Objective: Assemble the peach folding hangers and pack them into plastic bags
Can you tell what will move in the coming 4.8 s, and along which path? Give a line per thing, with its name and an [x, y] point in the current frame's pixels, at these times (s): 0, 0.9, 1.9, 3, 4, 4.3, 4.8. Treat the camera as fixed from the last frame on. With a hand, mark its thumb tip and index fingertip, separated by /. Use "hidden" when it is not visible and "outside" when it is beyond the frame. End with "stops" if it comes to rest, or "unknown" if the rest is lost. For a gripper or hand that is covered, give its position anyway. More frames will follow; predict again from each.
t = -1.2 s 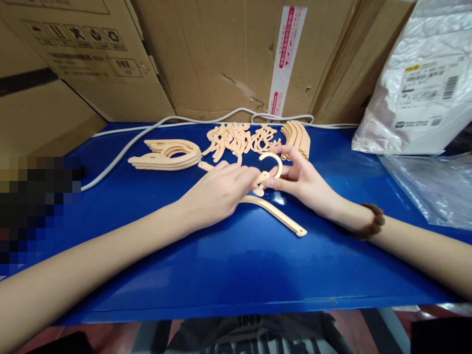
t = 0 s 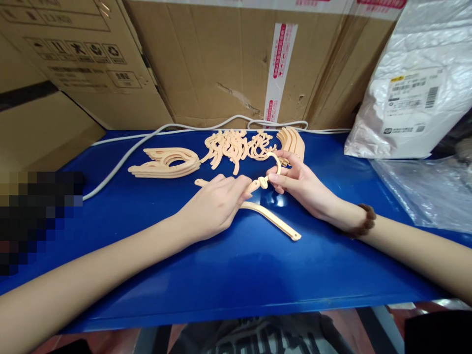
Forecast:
left hand: [248, 191]/[248, 195] [249, 193]/[250, 196] [250, 193]/[250, 197] [249, 192]/[251, 193] [250, 196]/[249, 196] [250, 197]/[250, 192] [253, 200]/[247, 198]
right hand: [269, 177]/[272, 156] [268, 178]/[269, 153] [267, 181]/[266, 155] [266, 181]/[266, 155] [266, 184]/[266, 156] [266, 183]/[266, 152] [264, 187]/[261, 158]

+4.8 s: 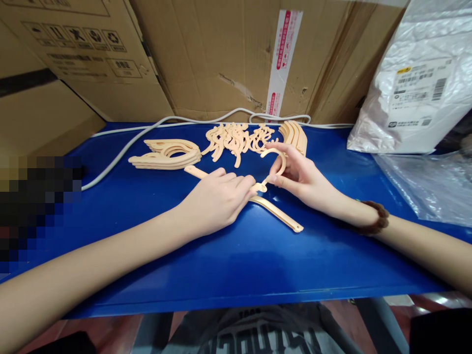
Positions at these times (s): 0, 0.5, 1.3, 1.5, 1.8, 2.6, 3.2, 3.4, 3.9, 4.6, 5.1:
peach hanger hook: [281, 163] [252, 150] [254, 156] [253, 155] [256, 157] [262, 166] [250, 162] [258, 165] [262, 168] [260, 168] [260, 163]
peach curved hanger arm: [220, 183] [219, 197] [227, 208] [225, 208] [227, 210] [226, 219] [225, 214] [223, 218] [226, 222] [227, 221] [231, 216]
peach curved hanger arm: [273, 207] [277, 199] [285, 202] [282, 201] [286, 198] [292, 192] [293, 188] [293, 190] [293, 192] [291, 193] [292, 196]
left hand: [255, 191]/[249, 191] [253, 181]/[250, 178] [262, 180]/[261, 182] [259, 179]/[260, 182] [260, 182]/[262, 183] [262, 191]/[267, 196] [260, 190]/[266, 188] [261, 187]/[267, 187] [264, 192]/[271, 191] [263, 191]/[270, 194] [264, 188]/[269, 191]
right hand: [266, 178]/[263, 149] [271, 197]/[265, 191] [274, 209]/[267, 196] [278, 209]/[269, 202] [281, 195]/[276, 200] [271, 204]/[272, 196] [269, 200]/[273, 194] [270, 202]/[270, 195] [268, 203]/[274, 198] stops

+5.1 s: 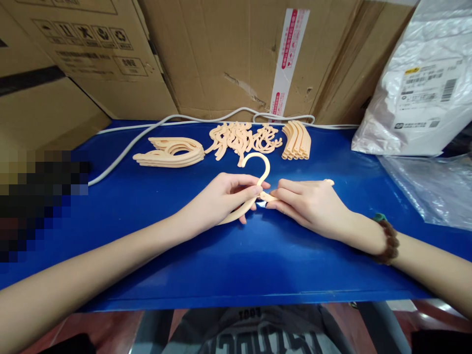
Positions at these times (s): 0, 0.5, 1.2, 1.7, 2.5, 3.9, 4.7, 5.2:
peach hanger hook: [263, 163] [264, 162] [274, 169] [263, 162] [277, 175] [284, 177] [283, 183] [284, 178]
peach curved hanger arm: [233, 215] [240, 210] [218, 196] [219, 197] [268, 200] [281, 194] [282, 208] [282, 203]
peach curved hanger arm: [295, 197] [298, 199] [289, 193] [272, 160] [280, 162] [283, 171] [290, 171] [292, 166]
small peach hanger end piece: hidden hidden hidden hidden hidden hidden [226, 132] [242, 124]
left hand: [267, 188]/[272, 191] [263, 186]/[270, 190] [258, 200]/[263, 186] [257, 193]/[253, 187] [263, 202]/[266, 197] [239, 137]/[226, 135] [238, 140]/[224, 138] [250, 124]/[240, 130]
right hand: [269, 205]/[276, 201] [268, 201]/[276, 204] [275, 205]/[278, 194] [276, 199]/[268, 177] [295, 178]/[293, 180] [274, 200]/[279, 193] [275, 213]/[277, 208] [277, 208]/[278, 202]

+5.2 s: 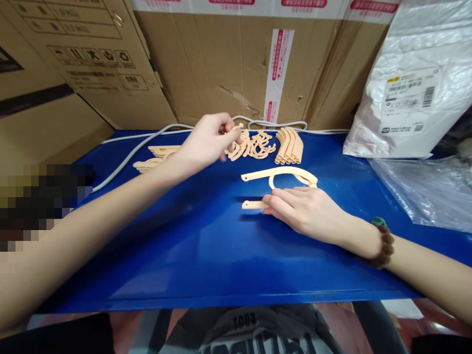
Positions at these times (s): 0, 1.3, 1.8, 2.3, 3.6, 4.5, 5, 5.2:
peach hanger hook: [274, 182] [283, 168] [283, 167] [280, 171] [269, 167] hidden hidden hidden
peach curved hanger arm: [271, 206] [280, 194] [279, 192] [278, 197] [270, 183] [272, 192] [270, 198] [268, 199]
peach curved hanger arm: [280, 170] [290, 154] [291, 152] [286, 160] [273, 156] [293, 144] [291, 149] [290, 151]
small peach hanger end piece: [233, 132] [247, 190] [246, 188] [245, 196] [233, 189] [241, 174] [256, 174] [264, 180]
left hand: [241, 132]/[231, 138] [249, 193]/[238, 202] [247, 190]/[239, 201] [253, 203]/[236, 200] [244, 186]/[230, 189] [233, 183]/[244, 188] [241, 190]/[245, 193] [250, 203]/[249, 196]
right hand: [266, 210]/[269, 205] [270, 197]/[271, 189] [271, 195]/[270, 187] [268, 201]/[268, 192] [282, 176]/[282, 172] [293, 162]/[299, 164] [290, 170]/[295, 170] [287, 172]/[294, 172]

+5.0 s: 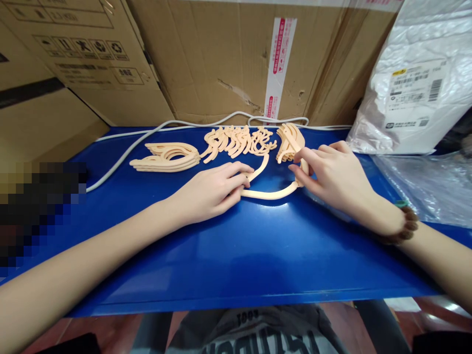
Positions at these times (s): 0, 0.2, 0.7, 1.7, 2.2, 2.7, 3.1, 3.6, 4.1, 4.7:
peach hanger hook: hidden hidden [270, 174] [241, 190] [241, 191] [242, 191] [237, 190] hidden hidden hidden
peach curved hanger arm: [272, 196] [271, 197] [261, 199] [224, 177] [223, 176] [224, 176] [224, 174] [218, 177] stops
peach curved hanger arm: [294, 146] [294, 147] [283, 171] [248, 208] [248, 207] [248, 206] [242, 204] [247, 200] [249, 189] [250, 189]
small peach hanger end piece: [258, 171] [266, 178] [252, 175] [243, 170] [245, 170] [245, 169] [242, 168] hidden hidden hidden
small peach hanger end piece: hidden hidden hidden hidden hidden [243, 130] [261, 135] [272, 180] [276, 174] [279, 180]
left hand: [243, 188]/[247, 190] [252, 201]/[251, 194] [247, 187]/[252, 176] [237, 178]/[240, 175] [235, 177]/[238, 176] [230, 177]/[244, 171] [237, 182]/[247, 173] [255, 203]/[253, 200] [256, 190]/[253, 191] [257, 194]/[257, 190]
right hand: [293, 167]/[298, 167] [290, 169]/[297, 169] [277, 188]/[283, 186] [266, 207]/[272, 201] [241, 136]/[248, 122] [240, 130]/[243, 119] [257, 141]/[254, 121] [275, 176]/[271, 173] [273, 175]/[274, 184] [269, 184]/[272, 190]

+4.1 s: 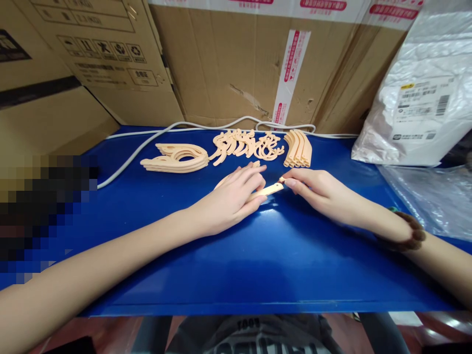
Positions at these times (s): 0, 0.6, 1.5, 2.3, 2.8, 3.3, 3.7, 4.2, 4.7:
peach curved hanger arm: [258, 195] [258, 195] [259, 198] [258, 199] [258, 200] [262, 219] [266, 216] [261, 225] [260, 208]
small peach hanger end piece: [286, 181] [289, 187] [285, 191] [287, 191] [286, 194] [306, 181] [279, 186] [255, 204] [267, 199]
left hand: [265, 196]/[261, 197] [266, 199]/[265, 195] [266, 202]/[264, 198] [267, 203]/[267, 200] [264, 203]/[263, 202] [261, 200]/[260, 202] [254, 194]/[264, 185] [255, 187]/[263, 182] [258, 193]/[264, 187]
right hand: [283, 182]/[283, 191] [279, 191]/[280, 197] [277, 196]/[283, 199] [281, 197]/[289, 196] [277, 201]/[286, 201] [275, 221]/[301, 224] [269, 226]/[271, 201] [263, 250]/[263, 219] [275, 208]/[266, 208]

